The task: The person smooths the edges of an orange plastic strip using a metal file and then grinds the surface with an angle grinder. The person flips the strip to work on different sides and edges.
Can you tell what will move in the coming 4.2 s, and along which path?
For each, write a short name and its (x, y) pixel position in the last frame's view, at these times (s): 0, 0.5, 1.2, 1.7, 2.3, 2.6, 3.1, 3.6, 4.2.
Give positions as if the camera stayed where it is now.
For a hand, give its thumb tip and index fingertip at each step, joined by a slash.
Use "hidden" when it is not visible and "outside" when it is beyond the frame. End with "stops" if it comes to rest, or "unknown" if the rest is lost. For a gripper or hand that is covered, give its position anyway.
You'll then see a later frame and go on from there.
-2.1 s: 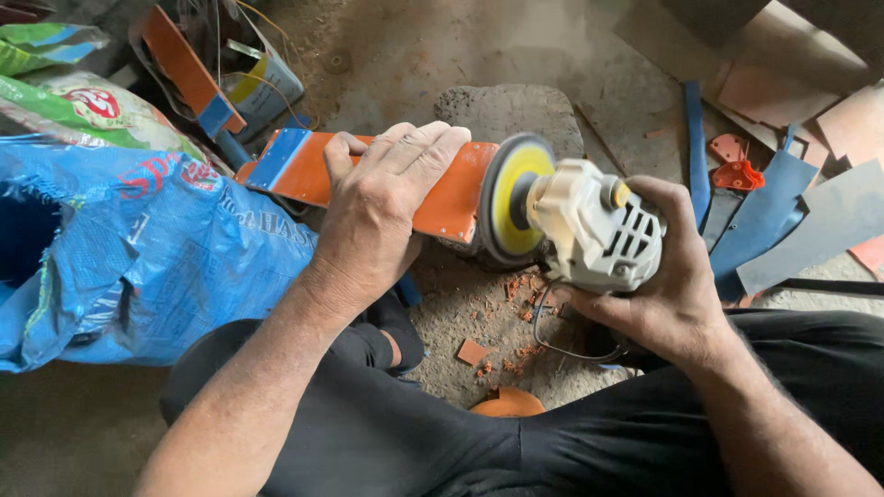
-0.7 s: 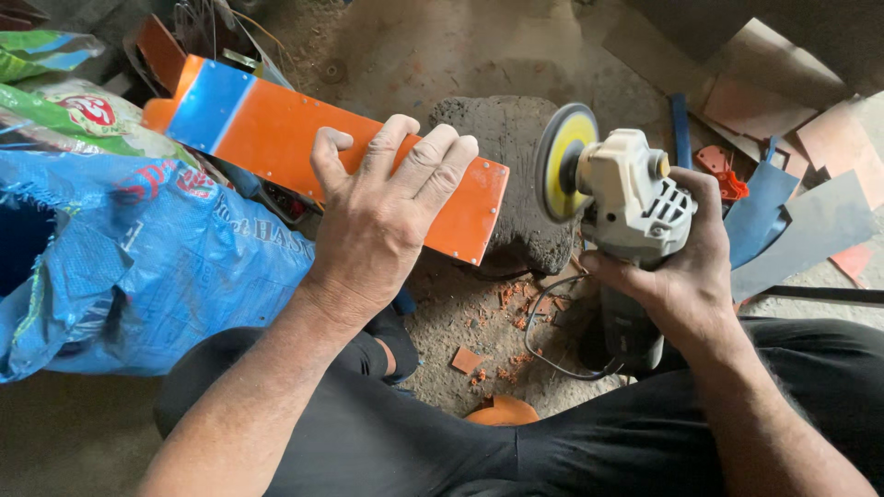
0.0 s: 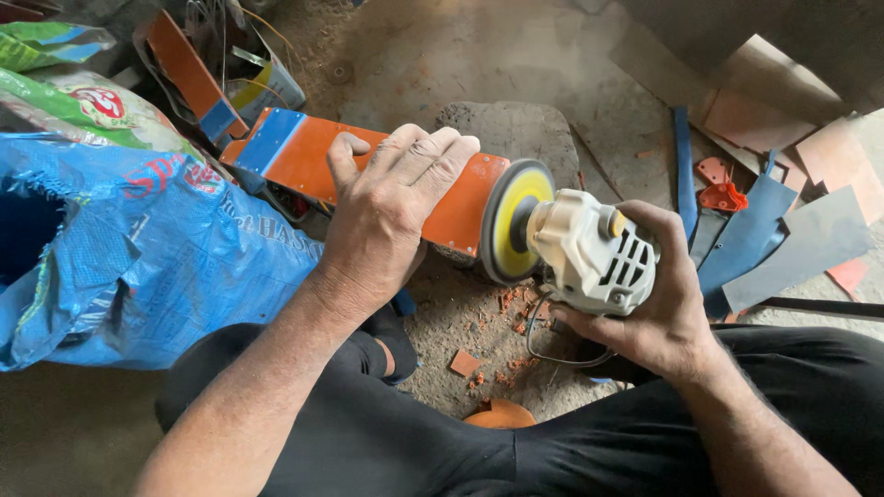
orange plastic strip with blue band: (356, 177) (362, 180) (363, 177) (364, 177) (369, 178) (371, 179) (375, 179) (378, 174) (329, 198)
angle grinder with yellow disc: (591, 255) (592, 254) (593, 256) (590, 260) (600, 255) (599, 254) (609, 235) (609, 237) (647, 230)
left hand: (435, 187)/(468, 136) (428, 194)/(470, 139) (427, 186)/(465, 134) (438, 189)/(468, 139) (434, 197)/(473, 145) (438, 199)/(476, 146) (443, 207)/(479, 149) (440, 205)/(482, 148) (456, 189)/(460, 96)
right hand: (560, 313)/(622, 204) (562, 314)/(623, 201) (564, 320)/(623, 208) (564, 315)/(624, 206) (567, 310)/(629, 200) (568, 307)/(634, 198) (571, 302)/(641, 196) (580, 294)/(651, 190) (627, 231)/(654, 170)

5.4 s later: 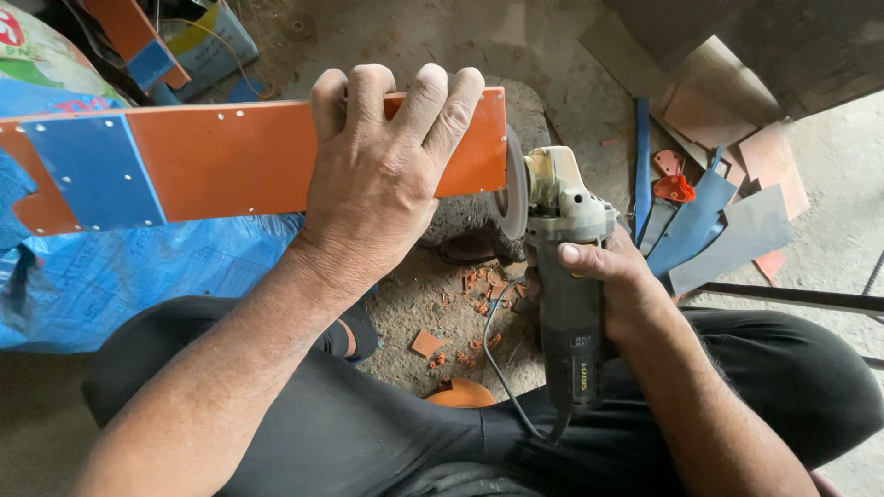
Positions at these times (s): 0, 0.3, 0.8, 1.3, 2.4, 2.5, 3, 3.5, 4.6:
orange plastic strip with blue band: (256, 159) (243, 159) (240, 157) (247, 158) (325, 151) (328, 154) (428, 138) (428, 162) (400, 167)
angle grinder with yellow disc: (569, 262) (567, 262) (567, 255) (573, 246) (581, 259) (581, 255) (608, 232) (599, 237) (606, 232)
left hand: (426, 140)/(463, 77) (433, 142)/(469, 83) (433, 144)/(474, 91) (439, 159)/(481, 106) (437, 147)/(447, 48) (442, 152)/(447, 44) (475, 159)/(422, 29) (472, 184)/(446, 44) (465, 186)/(455, 45)
right hand: (564, 255)/(533, 212) (558, 252)/(531, 212) (557, 249)/(532, 207) (566, 239)/(540, 190) (563, 266)/(574, 197) (564, 266)/(582, 194) (560, 267)/(637, 185) stops

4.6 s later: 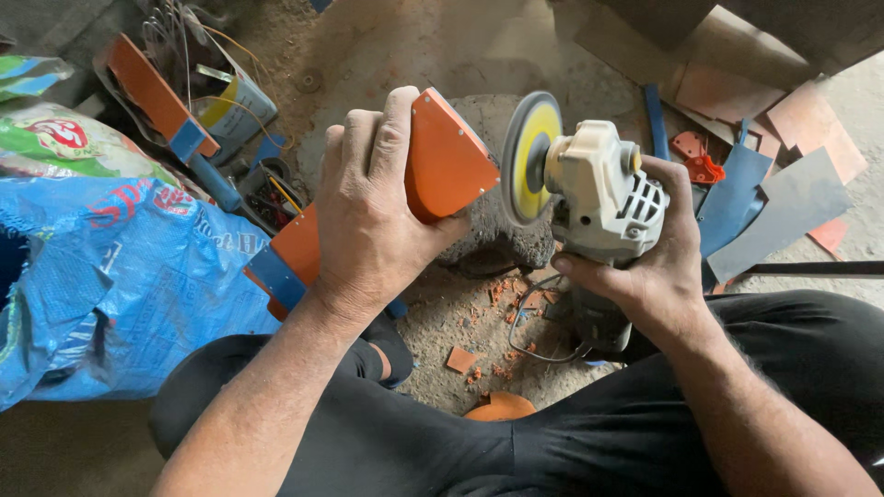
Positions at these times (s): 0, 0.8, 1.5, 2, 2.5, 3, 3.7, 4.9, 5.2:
orange plastic strip with blue band: (387, 200) (400, 195) (410, 181) (412, 178) (423, 185) (427, 194) (438, 199) (413, 198) (412, 201)
angle grinder with yellow disc: (601, 221) (597, 230) (602, 222) (598, 244) (585, 245) (587, 246) (578, 248) (589, 233) (586, 233)
left hand: (455, 204)/(406, 88) (455, 210)/(412, 94) (464, 198)/(376, 96) (448, 178)/(392, 154) (462, 200)/(408, 180) (463, 211)/(415, 186) (465, 216)/(419, 185) (426, 203)/(404, 193) (417, 202)/(402, 194)
right hand: (559, 267)/(624, 165) (558, 275)/(620, 173) (566, 249)/(624, 166) (581, 258)/(587, 188) (564, 286)/(584, 185) (566, 282)/(578, 189) (559, 285)/(565, 198) (550, 286)/(604, 179) (549, 284)/(605, 179)

